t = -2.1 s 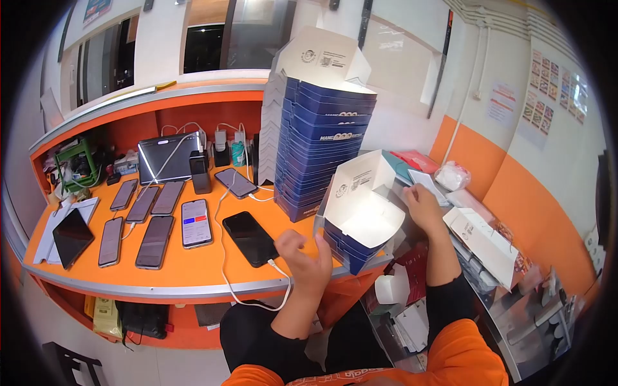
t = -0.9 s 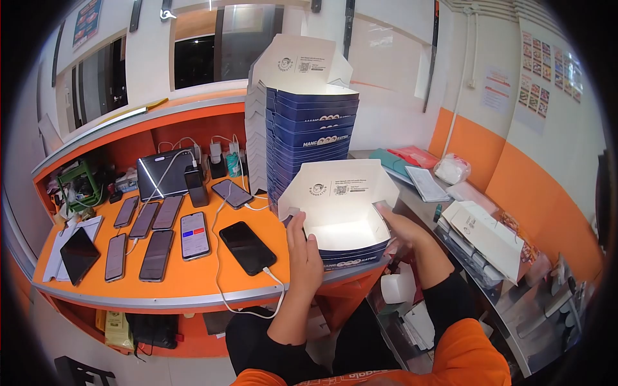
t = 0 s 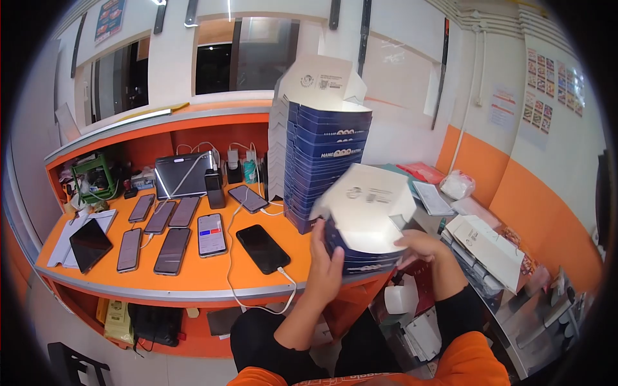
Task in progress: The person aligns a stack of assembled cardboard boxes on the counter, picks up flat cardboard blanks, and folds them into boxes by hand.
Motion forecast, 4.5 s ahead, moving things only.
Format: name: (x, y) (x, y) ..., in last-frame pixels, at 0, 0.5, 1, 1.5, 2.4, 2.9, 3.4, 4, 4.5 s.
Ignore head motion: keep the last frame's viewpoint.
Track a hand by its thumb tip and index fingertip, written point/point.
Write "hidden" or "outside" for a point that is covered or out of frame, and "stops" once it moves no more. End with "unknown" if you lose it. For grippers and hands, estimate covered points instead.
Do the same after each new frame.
short stack of blue cardboard boxes: (364, 224) (443, 163) (340, 58) (334, 74) (338, 69) (341, 73) (337, 74) (347, 79) (345, 78)
tall stack of blue cardboard boxes: (319, 150) (319, 150) (319, 150) (327, 152) (325, 155) (326, 155) (324, 160) (329, 162) (331, 161)
left hand: (340, 247)/(321, 222) (297, 228)/(301, 189) (319, 108)/(308, 105) (324, 108)/(309, 109) (318, 120)/(309, 108) (319, 122)/(308, 103) (290, 93)/(287, 106) (309, 96)/(299, 109) (309, 96)/(301, 107)
right hand: (394, 242)/(388, 241) (445, 172)/(434, 165) (361, 86)/(358, 86) (364, 97)/(361, 97) (316, 90)/(325, 71) (319, 104)/(321, 86) (340, 108)/(334, 92) (325, 99)/(336, 73) (329, 98)/(333, 70)

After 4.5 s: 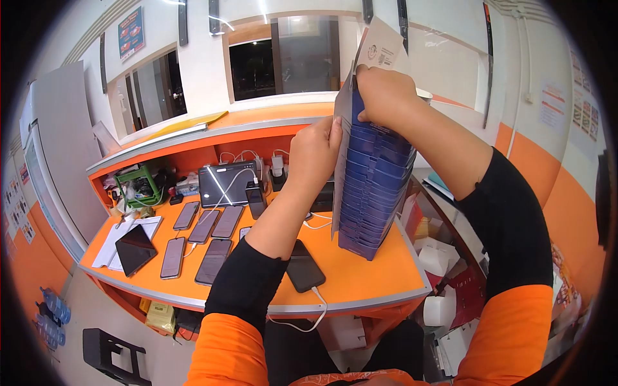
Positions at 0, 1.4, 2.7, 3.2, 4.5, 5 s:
short stack of blue cardboard boxes: (380, 96) (394, 87) (388, 93) (386, 100) (385, 61) (380, 92)
tall stack of blue cardboard boxes: (369, 188) (386, 189) (377, 190) (377, 190) (377, 180) (373, 180)
left hand: (340, 119)/(335, 129) (410, 158)/(399, 137) (348, 120)/(340, 123) (347, 121)/(339, 125) (321, 116)/(318, 109) (338, 129)/(332, 127)
right hand: (365, 117)/(368, 82) (407, 124)/(411, 105) (371, 117)/(377, 104) (369, 135)/(371, 115) (426, 103)/(421, 94) (418, 125)/(415, 113)

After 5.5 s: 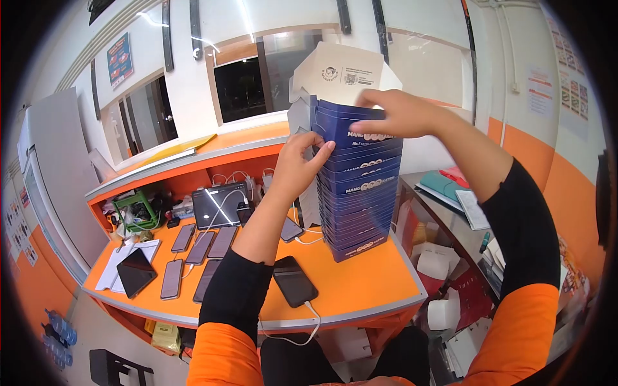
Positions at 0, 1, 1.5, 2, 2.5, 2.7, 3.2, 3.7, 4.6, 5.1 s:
short stack of blue cardboard boxes: (352, 104) (347, 108) (348, 105) (362, 108) (365, 108) (364, 109) (361, 113) (359, 119) stops
left hand: (331, 146)/(320, 146) (339, 158)/(324, 146) (331, 153)/(323, 140) (323, 147)/(320, 127) (329, 148)/(325, 129) (332, 149)/(328, 130) (335, 151)/(319, 120) (312, 143)/(300, 125) (358, 144)/(344, 123) (348, 144)/(338, 125)
right hand: (357, 134)/(363, 108) (341, 142)/(341, 120) (348, 141)/(348, 124) (361, 144)/(365, 117) (345, 132)/(352, 101) (345, 128)/(348, 102) (351, 133)/(345, 123) (349, 99)/(360, 109) (393, 102)/(391, 124) (395, 117)/(386, 127)

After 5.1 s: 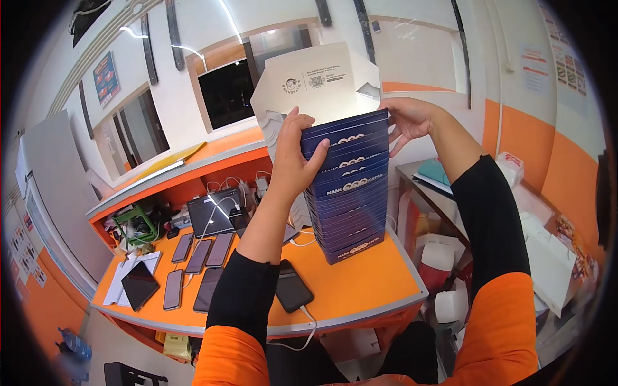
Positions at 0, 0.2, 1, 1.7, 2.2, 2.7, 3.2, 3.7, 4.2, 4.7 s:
blue and white foldable cardboard box: hidden hidden (534, 255) (534, 255) (542, 260) (547, 232) (550, 229) outside (367, 372) (394, 359)
left hand: (326, 142)/(312, 124) (307, 136)/(300, 125) (290, 135)/(279, 113) (257, 341)/(227, 307) (268, 340)/(246, 304) (262, 341)/(250, 312) (291, 338)/(281, 313) outside/(370, 383) (351, 384)/(362, 378) (392, 374)/(395, 370)
right hand: (376, 107)/(370, 119) (370, 103)/(374, 116) (382, 119)/(367, 95) (514, 273)/(527, 257) (536, 281)/(539, 277) (560, 259)/(562, 255) (558, 293)/(564, 282) outside/(381, 384) (406, 329)/(407, 315) (415, 325)/(417, 312)

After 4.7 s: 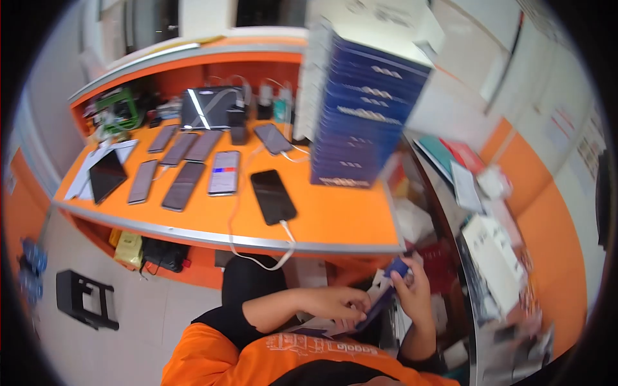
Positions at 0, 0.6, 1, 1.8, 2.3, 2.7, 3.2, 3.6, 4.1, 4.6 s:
blue and white foldable cardboard box: (372, 301) (367, 299) (363, 295) (369, 305) (431, 262) (470, 270) (448, 265) (457, 289) (452, 300) (418, 315)
left hand: (364, 318)/(364, 316) (359, 301)/(354, 307) (351, 294)/(347, 304) (364, 303)/(359, 306) (418, 274)/(428, 266) (452, 287)/(462, 268) (429, 278)/(432, 256) (393, 299)/(422, 293) (406, 318)/(420, 306) (383, 306)/(385, 303)
right hand: (393, 273)/(397, 261) (387, 294)/(388, 282) (398, 287)/(408, 277) (379, 305)/(380, 293) (403, 323)/(419, 307) (436, 312)/(465, 299) (433, 295)/(458, 280) (475, 265)/(475, 255) (462, 281)/(456, 276) (426, 286)/(427, 283)

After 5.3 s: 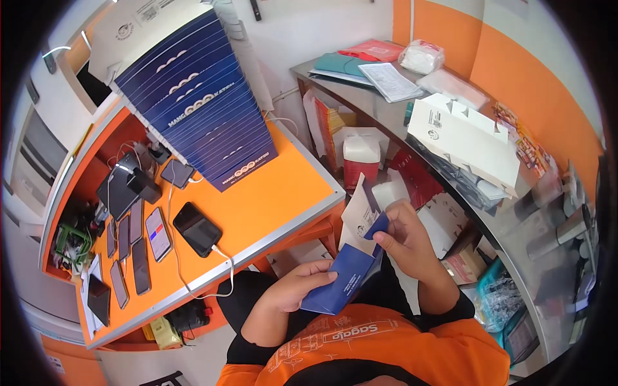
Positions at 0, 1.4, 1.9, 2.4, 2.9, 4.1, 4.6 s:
blue and white foldable cardboard box: (350, 261) (406, 218) (350, 202) (314, 212) (309, 233) (262, 165) (262, 165)
left hand: (335, 273)/(348, 268) (388, 216)/(388, 201) (365, 209)/(347, 175) (356, 213)/(329, 179) (361, 259)/(363, 222) (256, 289)/(262, 277) (279, 294)/(287, 282)
right hand: (372, 238)/(379, 225) (389, 286)/(394, 262) (409, 252)/(411, 239) (389, 247)/(377, 228) (372, 226)/(366, 203) (464, 178)/(467, 164) (471, 169)/(472, 163)

